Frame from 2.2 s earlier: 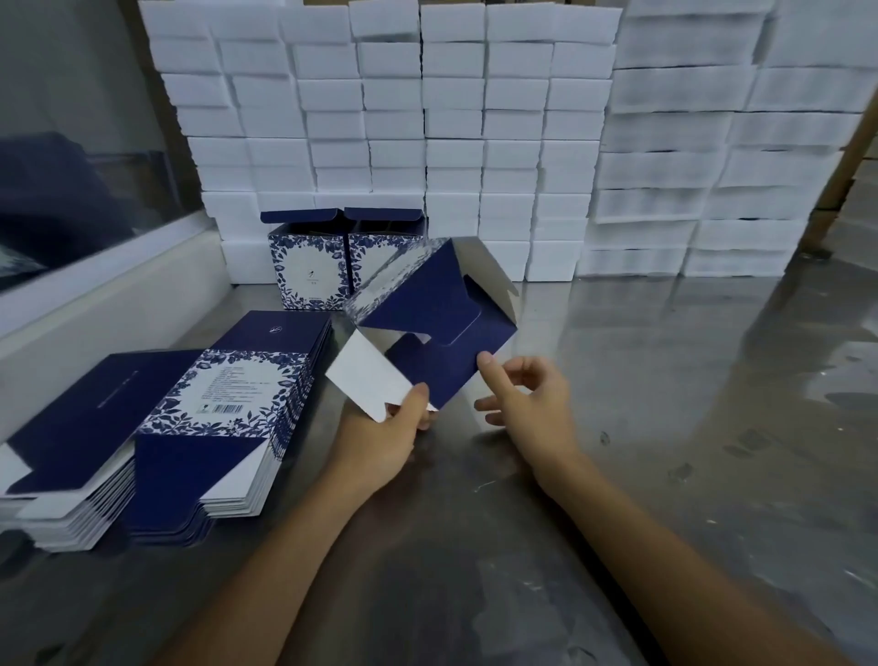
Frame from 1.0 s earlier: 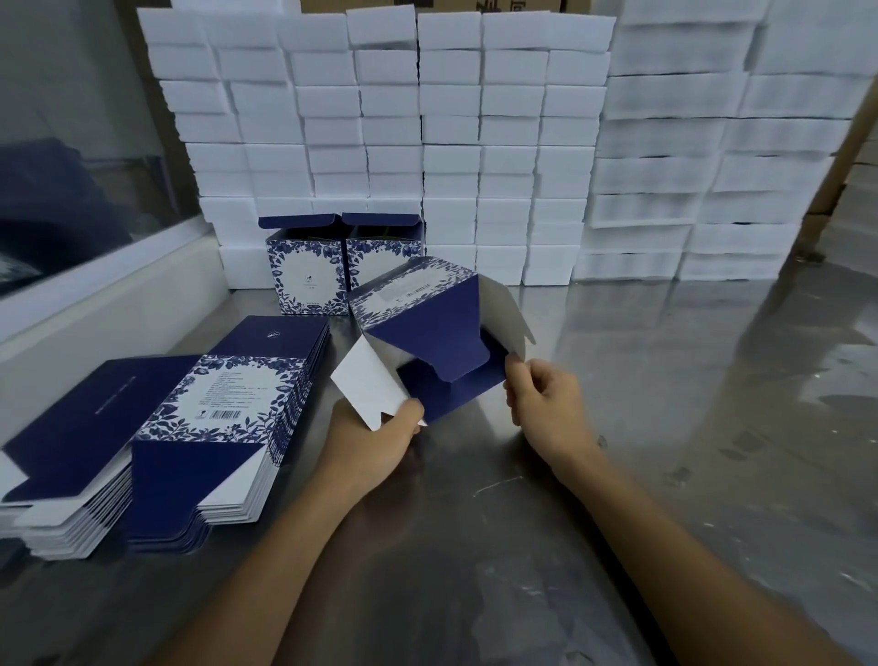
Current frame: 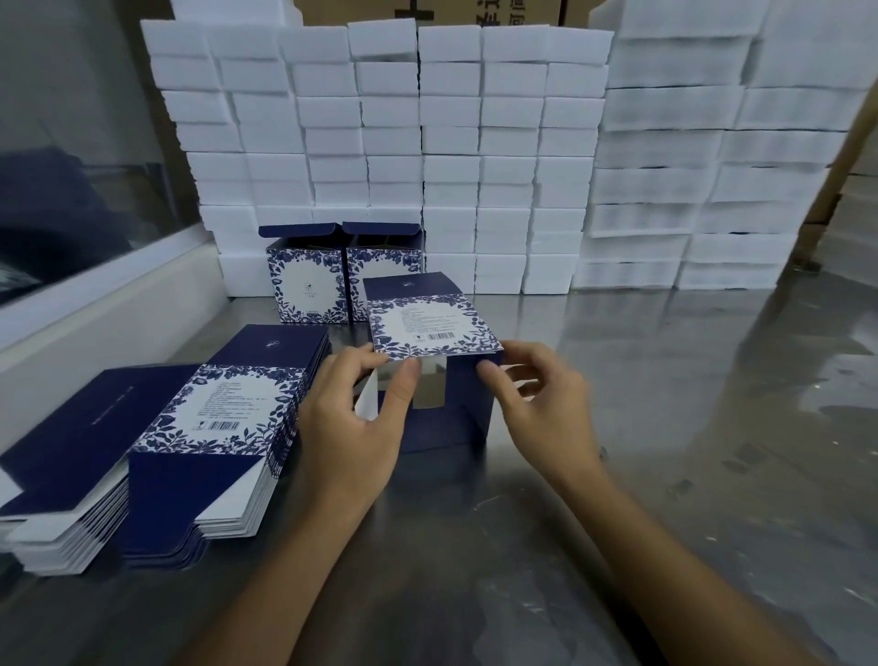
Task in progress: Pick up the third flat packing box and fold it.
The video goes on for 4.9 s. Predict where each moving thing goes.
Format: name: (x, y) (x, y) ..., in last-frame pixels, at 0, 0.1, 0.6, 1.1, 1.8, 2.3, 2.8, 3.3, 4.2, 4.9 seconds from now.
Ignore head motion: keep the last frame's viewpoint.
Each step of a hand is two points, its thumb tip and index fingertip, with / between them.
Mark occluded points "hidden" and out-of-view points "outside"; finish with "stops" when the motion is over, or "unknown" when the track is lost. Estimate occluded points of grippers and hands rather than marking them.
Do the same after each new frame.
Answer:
navy floral packing box: (431, 360) (433, 360) (423, 365) (430, 364) (453, 375) (446, 369) (441, 374) (448, 372) (432, 361) (436, 364)
left hand: (408, 361)/(391, 368) (414, 363)/(395, 374) (397, 355)/(378, 370) (401, 354)/(382, 372) (428, 380)/(407, 370) (396, 373)/(376, 414) (414, 396)/(373, 434) (407, 422)/(384, 441) (393, 365)/(396, 347) (393, 363)/(396, 349)
right hand: (481, 364)/(489, 345) (489, 361)/(495, 358) (469, 382)/(477, 391) (471, 413)/(482, 377) (502, 337)/(496, 347) (492, 337)/(488, 365) (493, 335)/(487, 364) (499, 334)/(493, 363) (435, 367)/(431, 357) (451, 363)/(451, 355)

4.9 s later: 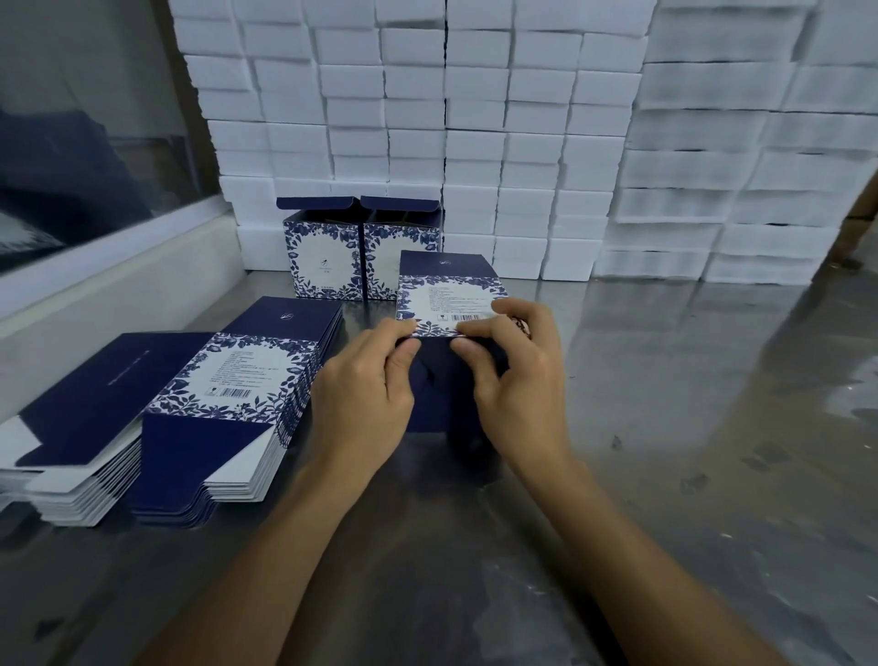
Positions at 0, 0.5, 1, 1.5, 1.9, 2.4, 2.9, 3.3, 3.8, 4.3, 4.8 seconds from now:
navy floral packing box: (449, 341) (443, 340) (446, 340) (467, 313) (454, 336) (460, 325) (465, 341) (455, 335) (446, 329) (473, 320) (453, 336)
left hand: (405, 337)/(409, 323) (428, 382)/(399, 318) (442, 373)/(382, 317) (418, 362)/(387, 320) (453, 389)/(404, 322) (458, 423)/(409, 353) (452, 431)/(423, 365) (447, 424)/(416, 363) (462, 391)/(379, 294) (483, 393)/(444, 298) (371, 333)/(397, 351)
right hand: (465, 340)/(465, 333) (466, 367)/(495, 318) (465, 358)/(504, 332) (515, 349)/(533, 322) (513, 325)/(478, 313) (540, 321)/(513, 335) (534, 348)/(526, 374) (504, 349)/(511, 394) (486, 336)/(464, 356) (543, 298)/(534, 312) (535, 315)/(523, 311)

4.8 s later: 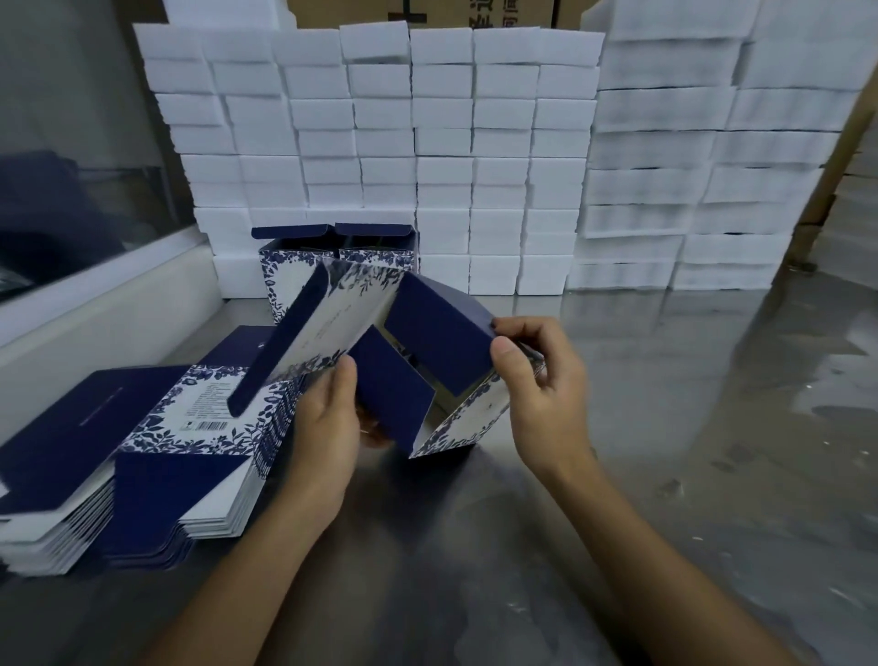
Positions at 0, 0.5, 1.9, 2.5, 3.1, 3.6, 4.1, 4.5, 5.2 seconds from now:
navy floral packing box: (425, 360) (430, 361) (426, 362) (415, 372) (422, 372) (441, 371) stops
left hand: (346, 360)/(373, 376) (371, 367)/(356, 430) (408, 383)/(381, 344) (414, 400)/(379, 365) (398, 377)/(360, 349) (388, 369)/(352, 325) (387, 367)/(391, 340) (395, 366)/(400, 346) (414, 378)/(402, 344)
right hand: (499, 337)/(490, 333) (478, 340)/(486, 329) (467, 378)/(474, 370) (476, 369)/(494, 350) (483, 361)/(492, 353) (507, 341)/(523, 314) (462, 363)/(472, 331) (419, 372)/(416, 349) (450, 355)/(450, 353)

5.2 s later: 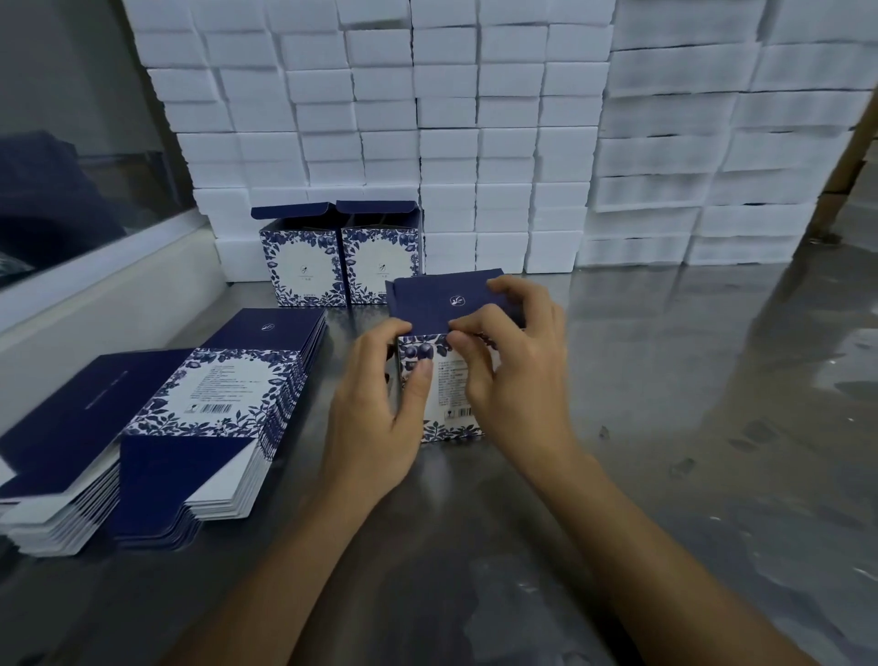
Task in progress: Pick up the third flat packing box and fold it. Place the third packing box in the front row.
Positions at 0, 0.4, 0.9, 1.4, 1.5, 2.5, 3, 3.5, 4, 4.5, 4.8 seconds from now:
navy floral packing box: (450, 352) (448, 353) (429, 344) (412, 360) (411, 360) (442, 361) (443, 362) (444, 362) (454, 353) (469, 335) (482, 321)
left hand: (423, 357)/(410, 322) (418, 361)/(401, 317) (387, 374)/(367, 322) (319, 335)/(362, 335) (330, 335)/(341, 333) (397, 350)/(398, 325) (399, 347)/(402, 331) (398, 346)/(401, 329) (407, 362)/(394, 303) (404, 368)/(408, 345) (300, 387)/(267, 368)
right hand: (460, 333)/(459, 330) (478, 333)/(482, 320) (485, 352)/(518, 305) (476, 361)/(475, 357) (456, 365)/(493, 319) (448, 344)/(453, 322) (448, 342)/(443, 326) (480, 336)/(476, 321) (488, 349)/(469, 322) (443, 367)/(451, 300) (460, 355)/(468, 284)

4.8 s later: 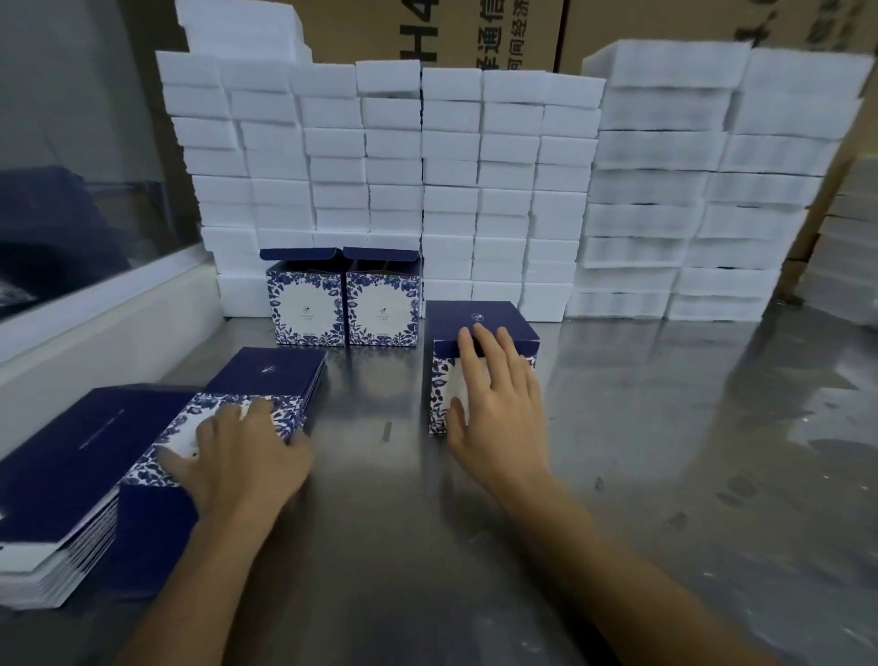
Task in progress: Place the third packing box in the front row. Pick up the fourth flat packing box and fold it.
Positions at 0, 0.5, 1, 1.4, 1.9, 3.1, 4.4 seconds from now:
navy floral packing box: (480, 367) (449, 312) (460, 294) stops
navy floral packing box: (162, 437) (162, 437) (162, 437) (164, 434) (172, 443) (275, 358) (470, 399)
left hand: (299, 426)/(266, 406) (300, 422)/(267, 405) (292, 418)/(261, 401) (288, 417)/(249, 400) (297, 426)/(249, 412) (354, 425)/(376, 375) (363, 413)/(357, 395)
right hand: (459, 399)/(469, 331) (440, 338)/(452, 279) (406, 379)/(413, 367) (451, 405)/(449, 408) (501, 389)/(492, 395) (455, 389)/(437, 402) (565, 383)/(548, 375)

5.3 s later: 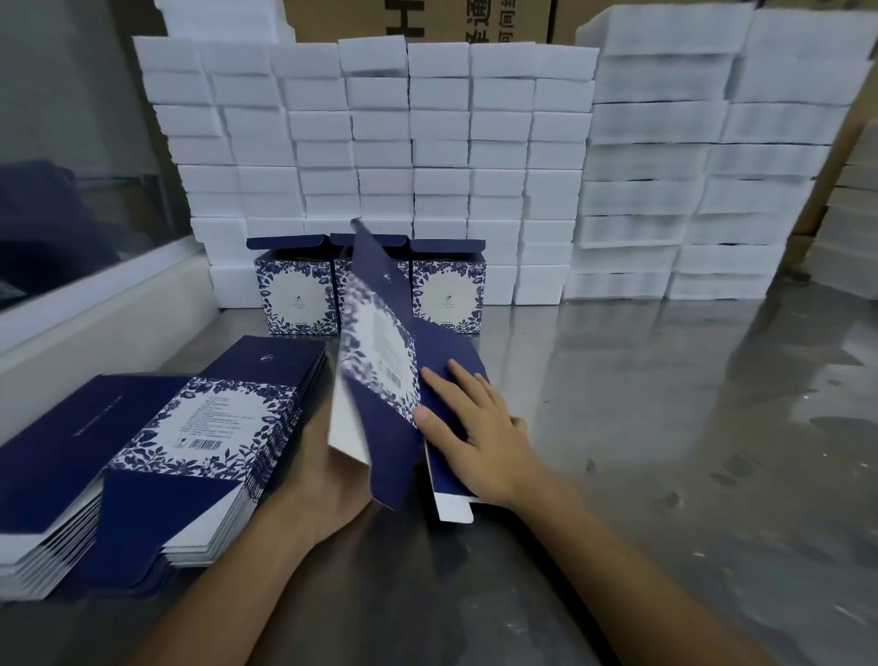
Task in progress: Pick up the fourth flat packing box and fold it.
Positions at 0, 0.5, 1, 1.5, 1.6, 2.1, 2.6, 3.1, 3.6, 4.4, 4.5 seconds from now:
navy floral packing box: (409, 384) (452, 385) (445, 388) (409, 369) (417, 374) (400, 372) (412, 350) (409, 345) (411, 346) (415, 354) (418, 355)
left hand: (373, 374)/(424, 377) (400, 423)/(372, 366) (443, 445)/(393, 351) (336, 362)/(351, 362) (341, 361)/(365, 386) (317, 358)/(345, 393) (346, 370)/(358, 394) (389, 403)/(401, 439) (401, 411)/(416, 437) (393, 419)/(393, 450) (391, 417)/(375, 443)
right hand: (416, 410)/(421, 367) (556, 363)/(534, 364) (541, 323)/(503, 316) (507, 333)/(475, 374) (531, 328)/(498, 344) (480, 408)/(443, 367) (473, 369)/(465, 377) (467, 371)/(483, 393) (428, 398)/(438, 441) (489, 376)/(482, 413) (483, 380)/(478, 417)

